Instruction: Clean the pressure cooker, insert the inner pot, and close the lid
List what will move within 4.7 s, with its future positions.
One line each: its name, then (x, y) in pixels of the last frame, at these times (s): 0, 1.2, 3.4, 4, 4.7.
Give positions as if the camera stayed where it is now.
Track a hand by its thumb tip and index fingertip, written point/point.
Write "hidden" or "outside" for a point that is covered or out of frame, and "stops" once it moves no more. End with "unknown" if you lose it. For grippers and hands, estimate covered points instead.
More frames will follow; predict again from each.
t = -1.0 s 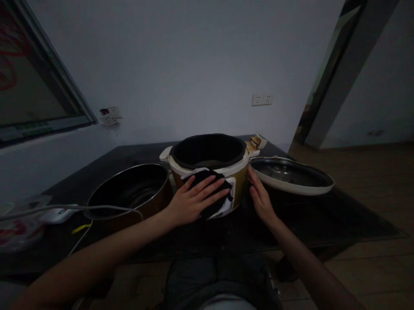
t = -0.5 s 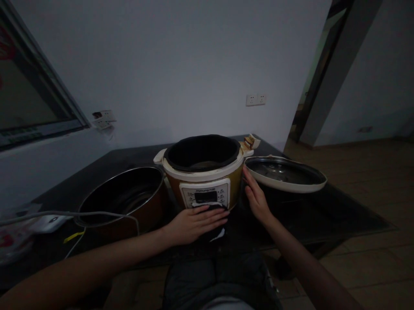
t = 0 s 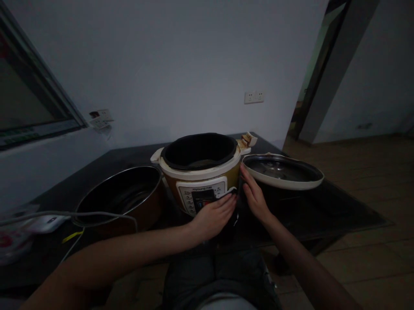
black and white cleaning cloth: (228, 211) (187, 216) (187, 216) (171, 189) (178, 199)
left hand: (227, 215)/(236, 203) (173, 215)/(191, 224) (195, 209)/(197, 203) (177, 188)/(178, 183) (182, 196)/(186, 188)

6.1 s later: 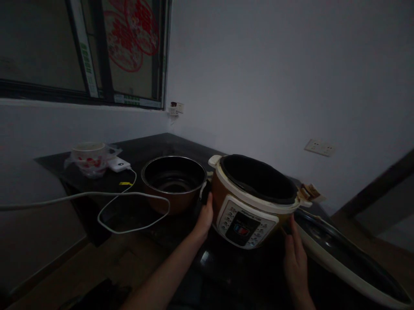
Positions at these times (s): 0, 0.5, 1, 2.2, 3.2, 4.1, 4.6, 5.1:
black and white cleaning cloth: (205, 191) (218, 189) (210, 176) (229, 196) (212, 177) (225, 202) (218, 191) (217, 184)
left hand: (210, 195)/(218, 197) (223, 191)/(219, 182) (216, 176)/(219, 173) (236, 202)/(222, 177) (215, 178)/(214, 170) (219, 200)/(222, 185) (215, 188)/(215, 175) unknown

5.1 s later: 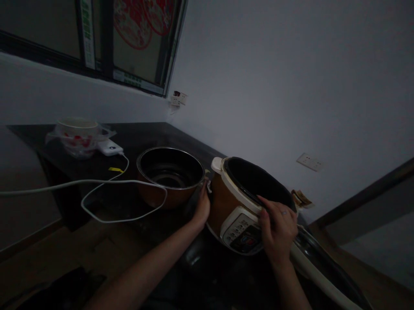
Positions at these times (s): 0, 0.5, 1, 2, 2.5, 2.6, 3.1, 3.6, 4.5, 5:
black and white cleaning cloth: (215, 184) (214, 178) (215, 193) (209, 175) (210, 196) (211, 199) (217, 211) (211, 198) (211, 206) (207, 192)
gold and white pressure cooker body: (250, 205) (250, 204) (252, 205) (247, 206) (252, 207) (251, 207) (251, 207) (249, 205) (252, 213) (252, 215)
right hand: (263, 209)/(259, 199) (260, 210)/(258, 197) (241, 195)/(244, 191) (268, 207)/(262, 205) (272, 209)/(267, 209) (272, 210)/(267, 210) (267, 205)/(260, 198) (240, 194)/(246, 192) (280, 227)/(268, 215) (280, 228)/(270, 219)

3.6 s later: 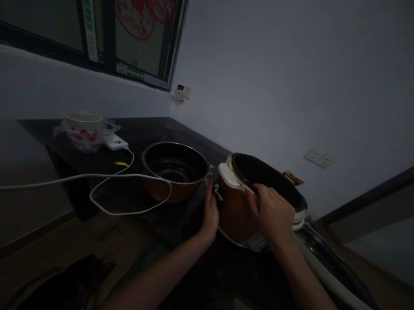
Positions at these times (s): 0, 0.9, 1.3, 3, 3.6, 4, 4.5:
black and white cleaning cloth: (217, 193) (216, 201) (212, 187) (222, 167) (223, 166) (216, 170) hidden
gold and white pressure cooker body: (256, 201) (259, 209) stops
left hand: (213, 193)/(213, 182) (214, 201)/(213, 188) (211, 189)/(212, 183) (222, 169)/(228, 164) (223, 170)/(228, 165) (213, 174)/(218, 168) unknown
right hand: (246, 189)/(253, 187) (289, 224)/(276, 212) (289, 225)/(278, 216) (298, 226)/(288, 222) stops

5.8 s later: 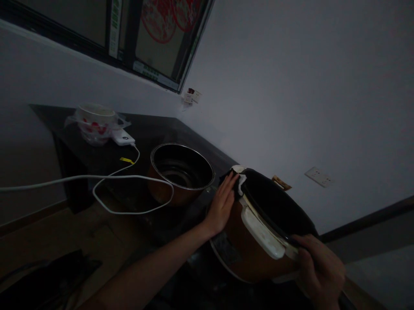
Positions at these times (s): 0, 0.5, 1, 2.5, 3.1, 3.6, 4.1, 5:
black and white cleaning cloth: (237, 185) (237, 183) (233, 210) (226, 180) (223, 216) (223, 185) (232, 221) (229, 236)
left hand: (234, 193)/(239, 177) (232, 185)/(235, 172) (235, 213)/(232, 189) (226, 178)/(232, 182) (221, 219)/(216, 201) (221, 188)/(224, 179) (231, 224)/(228, 199) (226, 247)/(225, 214)
right hand: (298, 248)/(290, 241) (298, 248)/(290, 241) (299, 247)/(291, 241) (298, 246)/(291, 241) (298, 246)/(290, 241) (299, 246)/(289, 240) (298, 246)/(289, 241) (281, 224)/(274, 226)

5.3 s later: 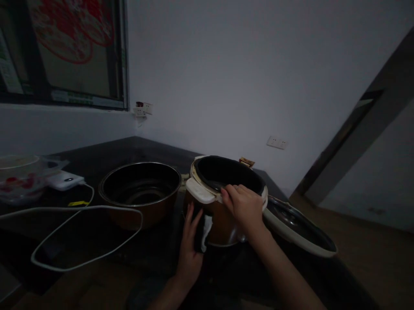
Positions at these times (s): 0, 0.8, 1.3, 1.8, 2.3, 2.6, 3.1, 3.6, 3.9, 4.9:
black and white cleaning cloth: (202, 232) (230, 237) (254, 253) (270, 247) (276, 222) (251, 220) (261, 207) (249, 220) (267, 199) (262, 205)
left hand: (203, 234)/(202, 211) (224, 231)/(223, 225) (263, 201)/(260, 186) (258, 203)/(256, 187) (241, 208)/(247, 193) (229, 208)/(238, 195) (239, 195)/(233, 195) (251, 197)/(239, 200) (250, 197)/(237, 199) (249, 197)/(236, 199)
right hand: (223, 188)/(227, 196) (257, 268)/(241, 218) (269, 248)/(267, 239) (283, 247)/(280, 241) (282, 222)/(280, 215) (240, 228)/(253, 212) (265, 211)/(261, 200) (233, 234)/(249, 215) (266, 211)/(266, 197) (268, 211)/(259, 199)

